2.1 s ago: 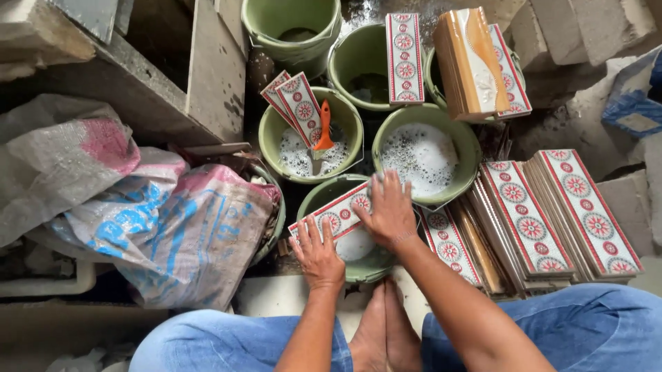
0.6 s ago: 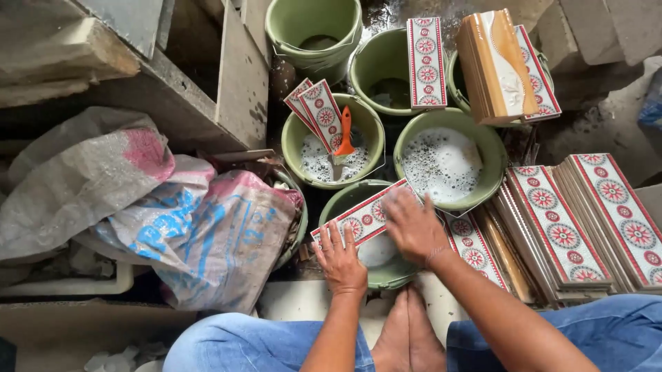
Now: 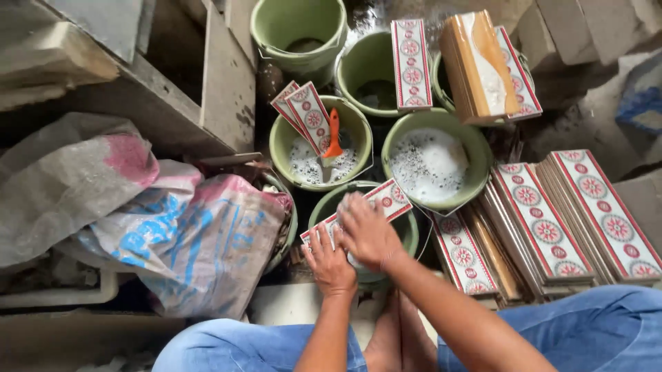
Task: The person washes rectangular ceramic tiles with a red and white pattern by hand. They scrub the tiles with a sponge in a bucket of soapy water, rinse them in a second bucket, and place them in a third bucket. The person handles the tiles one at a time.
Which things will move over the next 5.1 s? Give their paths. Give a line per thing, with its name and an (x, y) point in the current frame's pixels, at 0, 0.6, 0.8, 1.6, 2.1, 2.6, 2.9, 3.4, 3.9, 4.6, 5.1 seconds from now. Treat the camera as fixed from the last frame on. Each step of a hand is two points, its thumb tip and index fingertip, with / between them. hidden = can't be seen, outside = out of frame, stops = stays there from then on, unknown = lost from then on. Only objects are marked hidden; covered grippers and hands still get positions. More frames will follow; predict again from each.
small gray scrubbing sponge: (352, 200) (387, 198) (359, 196) (374, 191) (359, 208) (380, 194) (393, 186) (400, 198) hidden hidden (383, 171)
right hand: (335, 235)/(337, 210) (369, 229)/(377, 201) (337, 229)/(347, 197) (349, 218)/(361, 191) (337, 245)/(342, 213) (362, 230)/(383, 201) (363, 215)/(385, 185) (371, 232)/(392, 200) (360, 218)/(386, 188) (351, 248)/(346, 226) (379, 180)/(379, 167)

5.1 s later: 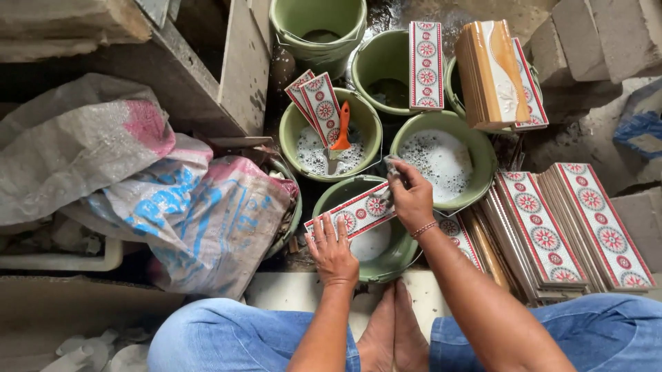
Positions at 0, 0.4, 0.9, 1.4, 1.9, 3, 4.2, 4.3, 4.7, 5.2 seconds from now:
small gray scrubbing sponge: (393, 166) (374, 195) (365, 191) (356, 187) hidden hidden (334, 208) (363, 202) (377, 197) (396, 190)
left hand: (350, 238)/(340, 217) (350, 238)/(339, 217) (351, 238)/(341, 217) (348, 237)/(340, 219) (350, 239)/(339, 220) (348, 241)/(338, 221) (317, 256)/(324, 230) stops
right hand: (388, 175)/(389, 162) (370, 204)/(377, 203) (367, 196)/(372, 174) (338, 217)/(341, 192) (354, 234)/(346, 213) (355, 234)/(344, 211) (334, 238)/(325, 216) (360, 228)/(350, 204) (373, 224)/(355, 209) (393, 213)/(384, 195)

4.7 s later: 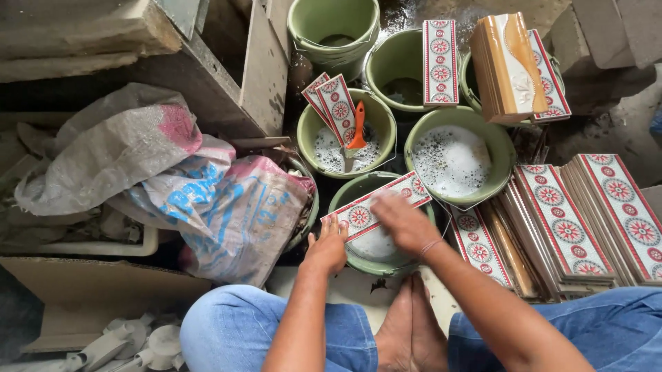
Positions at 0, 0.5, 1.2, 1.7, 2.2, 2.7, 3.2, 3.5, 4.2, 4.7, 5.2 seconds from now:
small gray scrubbing sponge: (393, 191) (411, 184) (392, 196) (379, 204) (403, 187) (406, 180) (401, 186) (396, 187) (384, 189) (367, 202) (365, 206)
left hand: (332, 252)/(343, 226) (332, 253)/(345, 226) (336, 254)/(343, 227) (334, 253)/(343, 226) (335, 252)/(344, 225) (339, 253)/(343, 226) (338, 252)/(343, 225) (350, 234)/(343, 216) (354, 237)/(342, 223) (345, 230)/(341, 227) (343, 231)/(341, 226)
right hand: (389, 218)/(370, 203) (408, 207)/(399, 189) (358, 237)/(342, 219) (365, 244)/(370, 205) (382, 229)/(391, 191) (383, 221)/(396, 185) (369, 229)/(388, 184) (384, 235)/(380, 202) (385, 202)/(375, 194) (372, 221)/(352, 211) (370, 223)/(349, 214)

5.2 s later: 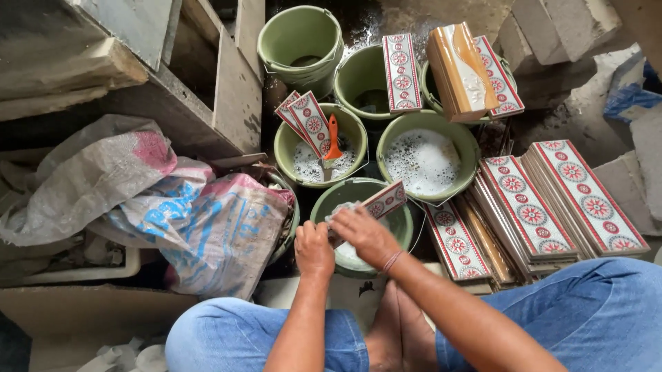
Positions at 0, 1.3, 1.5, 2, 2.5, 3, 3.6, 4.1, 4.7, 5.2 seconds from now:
small gray scrubbing sponge: (342, 212) (347, 212) (392, 185) (389, 184) (390, 185) (390, 186) (402, 182) (369, 181) (356, 206) (359, 211)
left hand: (327, 239)/(324, 234) (328, 240)/(325, 236) (331, 243)/(326, 235) (328, 243)/(324, 234) (332, 246)/(327, 236) (331, 246)/(326, 238) (331, 245)/(326, 236) (357, 235)/(358, 231) (350, 218)/(359, 217) (358, 219)/(356, 218)
right hand: (349, 228)/(327, 221) (346, 230)/(331, 222) (402, 212)/(383, 184) (404, 198)/(384, 183) (403, 203)/(386, 184) (401, 211)/(386, 185) (404, 184)/(401, 172) (377, 181)/(360, 183) (361, 213)/(352, 204) (360, 220)/(359, 201)

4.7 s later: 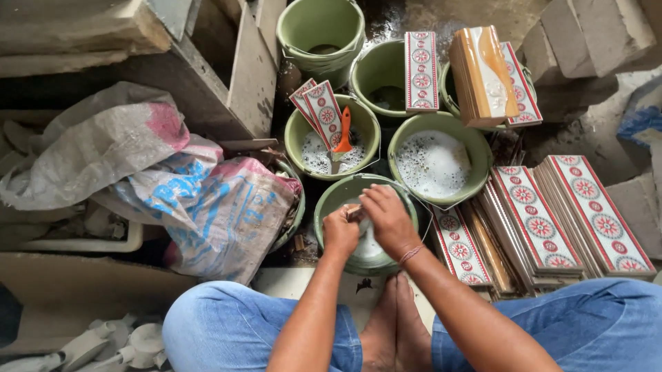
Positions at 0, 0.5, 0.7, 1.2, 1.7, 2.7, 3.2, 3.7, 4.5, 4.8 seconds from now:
red and white patterned ceramic tile: (356, 213) (361, 213) (367, 213) (365, 216) (364, 219) (365, 217) (370, 217) (367, 217) (357, 204) (361, 203)
small gray scrubbing sponge: (364, 199) (366, 204) (378, 189) (373, 201) (371, 207) (380, 201) (389, 195) (386, 200) (382, 193) (387, 189)
left hand: (355, 211)/(364, 211) (364, 213)/(361, 212) (366, 218)/(365, 212) (368, 218)/(367, 212) (368, 220)/(370, 215) (369, 221)/(370, 214) (369, 221)/(371, 213) (369, 222)/(370, 216) (352, 208)/(344, 200) (356, 210)/(346, 205)
right hand: (368, 206)/(360, 197) (366, 214)/(367, 195) (379, 194)/(379, 179) (375, 203)/(375, 190) (376, 216)/(371, 201) (380, 211)/(381, 199) (389, 202)/(390, 192) (381, 213)/(376, 202) (375, 222)/(377, 188) (386, 202)/(383, 184)

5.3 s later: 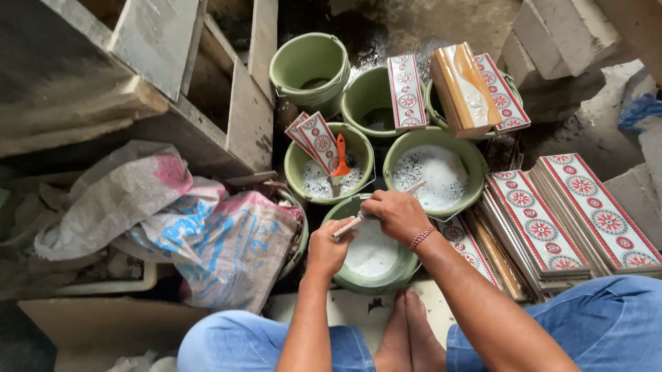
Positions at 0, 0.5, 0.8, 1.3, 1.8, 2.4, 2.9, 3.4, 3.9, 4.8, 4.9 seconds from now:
red and white patterned ceramic tile: (378, 210) (379, 206) (379, 205) (380, 208) (376, 209) (371, 216) (375, 207) (360, 232) (350, 232) (347, 220) (352, 213)
small gray scrubbing sponge: (365, 214) (346, 221) (346, 215) (347, 221) (358, 214) (409, 175) (427, 174) (365, 223) (353, 218) (413, 184) (411, 184)
left hand: (359, 233)/(356, 220) (349, 231)/(353, 227) (348, 234)/(352, 227) (348, 238)/(351, 231) (353, 236)/(352, 228) (355, 236)/(351, 228) (348, 237)/(340, 226) (366, 229)/(365, 220) (355, 231)/(358, 230) (321, 226)/(311, 222) (321, 228)/(316, 226)
right hand: (376, 208)/(370, 211) (352, 225)/(347, 221) (340, 229)/(336, 224) (350, 231)/(339, 226) (365, 220)/(355, 214) (410, 187)/(400, 175) (409, 188)/(410, 172) (369, 225)/(365, 219) (350, 236)/(344, 229) (418, 178)/(416, 173) (417, 174)/(415, 168)

